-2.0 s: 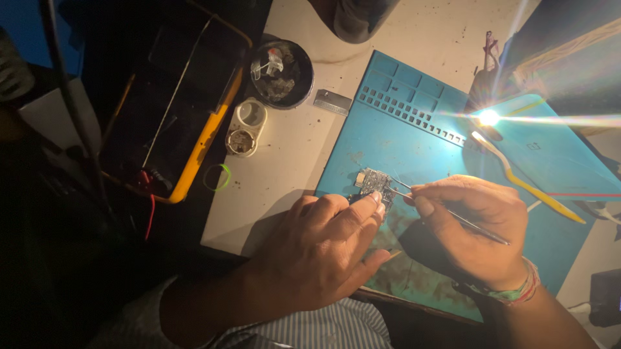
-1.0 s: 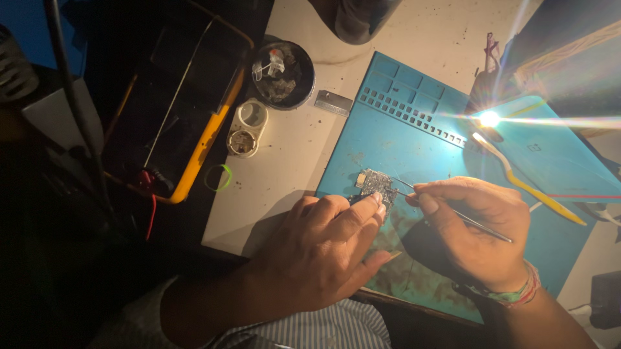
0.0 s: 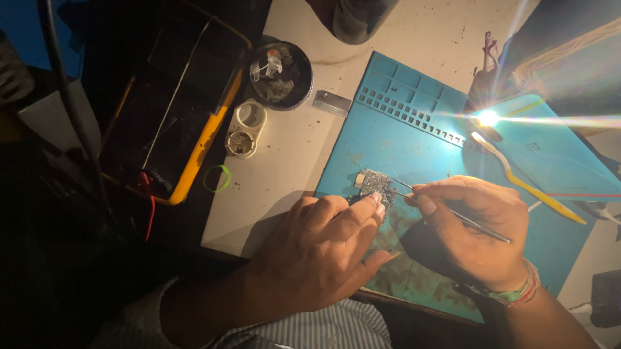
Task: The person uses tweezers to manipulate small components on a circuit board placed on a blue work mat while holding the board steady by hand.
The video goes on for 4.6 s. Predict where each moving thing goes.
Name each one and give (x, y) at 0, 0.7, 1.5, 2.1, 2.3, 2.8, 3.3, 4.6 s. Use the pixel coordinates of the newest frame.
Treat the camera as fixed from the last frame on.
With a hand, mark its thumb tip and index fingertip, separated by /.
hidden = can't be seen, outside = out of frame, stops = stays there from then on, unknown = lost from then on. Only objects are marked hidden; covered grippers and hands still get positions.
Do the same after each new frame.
metal tweezers: (453, 213) (452, 216) (448, 210) (450, 206) (456, 204) (439, 209) (451, 207) (455, 204)
right hand: (425, 201)/(420, 190) (426, 202)/(419, 195) (424, 200)/(418, 191) (426, 197)/(420, 188) (436, 192)/(426, 181) (416, 204)/(421, 181) (421, 205)/(417, 187) (421, 201)/(415, 187)

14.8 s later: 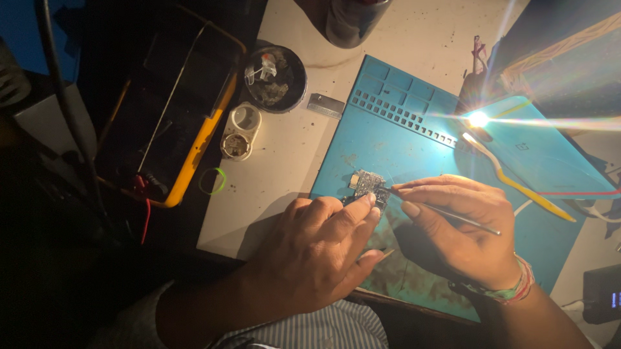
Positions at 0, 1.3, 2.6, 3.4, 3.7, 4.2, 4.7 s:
left hand: (376, 269)/(371, 217) (376, 266)/(371, 216) (375, 268)/(371, 219) (377, 256)/(372, 216) stops

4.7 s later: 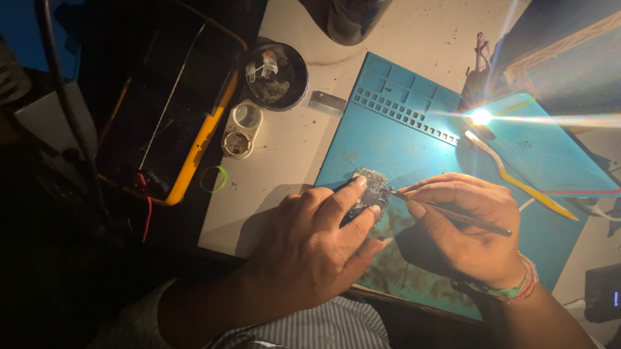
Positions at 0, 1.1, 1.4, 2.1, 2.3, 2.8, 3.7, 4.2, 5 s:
metal tweezers: (451, 213) (450, 214) (450, 213) (444, 212) (444, 212) (441, 213) (436, 217) stops
right hand: (413, 206)/(413, 198) (413, 209)/(411, 198) (413, 207)/(410, 196) (409, 208)/(406, 197) (409, 209)/(406, 197) (408, 210)/(403, 197) (403, 218)/(398, 197) stops

